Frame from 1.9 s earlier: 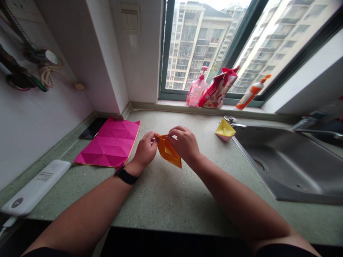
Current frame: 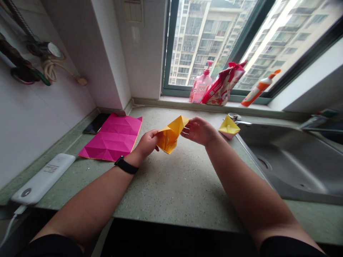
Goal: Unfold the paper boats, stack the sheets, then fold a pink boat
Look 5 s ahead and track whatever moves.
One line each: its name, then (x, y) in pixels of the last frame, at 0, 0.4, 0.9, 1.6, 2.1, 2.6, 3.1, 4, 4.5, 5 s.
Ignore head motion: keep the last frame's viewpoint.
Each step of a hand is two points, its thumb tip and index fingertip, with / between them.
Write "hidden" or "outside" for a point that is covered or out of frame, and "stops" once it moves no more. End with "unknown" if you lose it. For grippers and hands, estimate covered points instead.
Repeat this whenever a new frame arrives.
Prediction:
orange-yellow origami paper: (171, 135) (160, 129) (164, 125) (170, 127) (163, 126) (155, 127) (157, 124) (158, 128) (159, 129) (153, 123)
left hand: (165, 131)/(165, 138) (157, 126)/(156, 130) (158, 128)/(158, 131) (170, 138)/(167, 138) (163, 133)/(162, 133) (159, 132)/(160, 131) (160, 130)/(159, 129) (161, 130)/(160, 125) (161, 131)/(160, 127) (159, 134)/(160, 131)
right hand: (187, 120)/(186, 124) (168, 135)/(170, 136) (166, 134)/(170, 139) (173, 129)/(171, 131) (169, 132)/(170, 134) (169, 137)/(167, 136) (168, 139)/(164, 137) (166, 134)/(165, 130) (166, 134)/(167, 136) (172, 127)/(176, 129)

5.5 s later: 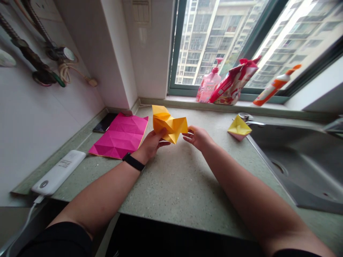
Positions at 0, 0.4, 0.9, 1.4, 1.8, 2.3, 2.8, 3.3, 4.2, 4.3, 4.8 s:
orange-yellow origami paper: (169, 126) (177, 134) (174, 137) (169, 135) (173, 130) (179, 129) (180, 130) (178, 130) (179, 126) (174, 122) (186, 138)
left hand: (168, 128)/(168, 129) (173, 132)/(176, 135) (165, 124)/(172, 126) (153, 117)/(171, 122) (148, 114)/(165, 119) (164, 125)/(166, 125) (167, 125)/(172, 127) (165, 126)/(167, 128) (151, 121)/(157, 120) (145, 117)/(151, 115) (179, 159)/(191, 158)
right hand: (186, 129)/(188, 127) (183, 128)/(182, 126) (179, 133)/(177, 129) (176, 130)/(175, 128) (189, 118)/(189, 118) (193, 116)/(193, 117) (193, 117)/(193, 118) (191, 119)/(190, 120) (204, 114)/(203, 115) (205, 115)/(206, 114) (230, 107)/(232, 104)

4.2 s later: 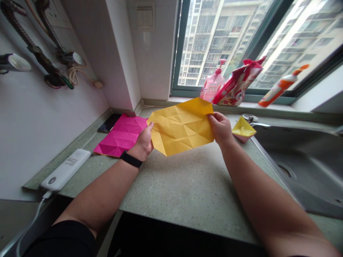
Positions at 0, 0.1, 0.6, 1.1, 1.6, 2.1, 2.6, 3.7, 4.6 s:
orange-yellow origami paper: (181, 127) (177, 122) (189, 139) (186, 147) (183, 149) stops
left hand: (154, 122)/(160, 120) (148, 117)/(154, 116) (181, 160)/(193, 159) (189, 169)/(187, 151) (193, 177)/(186, 152) (193, 177)/(184, 152) (193, 176)/(184, 153) (185, 166)/(177, 146) (160, 144)/(154, 147)
right hand: (206, 115)/(206, 116) (208, 116)/(208, 115) (233, 108)/(235, 105) (178, 139)/(173, 139) (177, 136)/(176, 128) (194, 127)/(201, 120) (176, 148)/(172, 139) (182, 142)/(184, 132) (192, 144)/(188, 142)

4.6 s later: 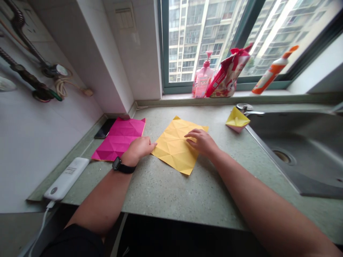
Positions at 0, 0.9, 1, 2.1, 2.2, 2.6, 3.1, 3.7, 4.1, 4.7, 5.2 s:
orange-yellow origami paper: (177, 144) (178, 144) (178, 143) (163, 130) (151, 124) (120, 134) (122, 139) (122, 139) stops
left hand: (155, 144)/(151, 148) (158, 143)/(161, 141) (158, 142)/(162, 139) (143, 134)/(143, 123) (130, 133)/(129, 121) (98, 147)/(99, 137) (102, 150)/(103, 140) (103, 149)/(102, 141) (133, 131)/(132, 123) (139, 135)/(137, 126) (141, 136)/(137, 128)
right hand: (187, 140)/(184, 139) (182, 145)/(181, 140) (182, 145)/(181, 140) (190, 131)/(188, 125) (189, 131)/(188, 126) (188, 133)/(187, 128) (188, 134)/(186, 131) (188, 135)/(185, 130) (187, 136)/(184, 131) stops

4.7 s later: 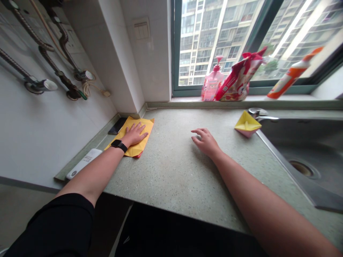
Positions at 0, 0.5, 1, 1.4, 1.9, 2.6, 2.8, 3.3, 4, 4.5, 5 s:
yellow paper boat: (248, 122) (248, 122) (248, 122) (248, 122) (248, 122) (248, 122) (248, 122) (248, 122) (244, 120) (247, 121) (175, 137)
nested yellow and pink paper boats: (248, 132) (248, 132) (248, 132) (248, 132) (248, 132) (248, 132) (248, 132) (248, 132) (241, 127) (244, 129) (177, 143)
left hand: (147, 133)/(146, 125) (149, 135)/(146, 127) (147, 127)/(143, 122) (147, 129)/(144, 122) (147, 129)/(145, 127) (149, 139)/(145, 136) (148, 140)/(147, 134) (148, 139)/(147, 132) (177, 145)/(179, 143) (172, 143)/(176, 143) (161, 131)/(161, 124)
right hand: (192, 137)/(190, 133) (192, 138)/(190, 134) (192, 139)/(190, 135) (192, 139)/(190, 135) (192, 139)/(190, 135) (191, 139)/(189, 135) (191, 139)/(188, 135) (190, 140)/(188, 135) (235, 125)/(238, 118) (245, 130)/(245, 129) (185, 141)/(188, 142)

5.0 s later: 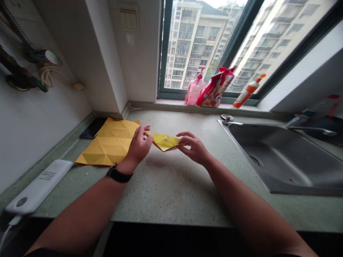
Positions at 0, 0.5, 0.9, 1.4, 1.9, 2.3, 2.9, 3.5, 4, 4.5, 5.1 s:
yellow paper boat: (165, 141) (165, 143) (166, 147) (168, 156) (166, 154) (166, 154) (166, 153) (193, 125) (168, 138) (169, 144) (170, 145)
nested yellow and pink paper boats: (167, 148) (167, 150) (168, 155) (167, 163) (165, 162) (165, 162) (162, 161) (173, 162) (169, 178) stops
left hand: (151, 135)/(150, 128) (153, 139)/(154, 132) (156, 140)/(156, 133) (164, 147)/(168, 143) (163, 147)/(168, 143) (163, 147)/(168, 142) (162, 141)/(165, 133) (159, 154)/(167, 149) (170, 149)/(165, 131) (174, 154)/(170, 136) (167, 150)/(170, 134)
right hand: (177, 146)/(178, 147) (177, 147)/(179, 148) (176, 153)/(178, 153) (172, 154)/(172, 154) (167, 158)/(168, 160) (166, 159)/(168, 159) (167, 158)/(169, 160) (194, 130)/(192, 132) (168, 145)/(168, 146) (171, 143)/(168, 143) (171, 142)/(169, 143)

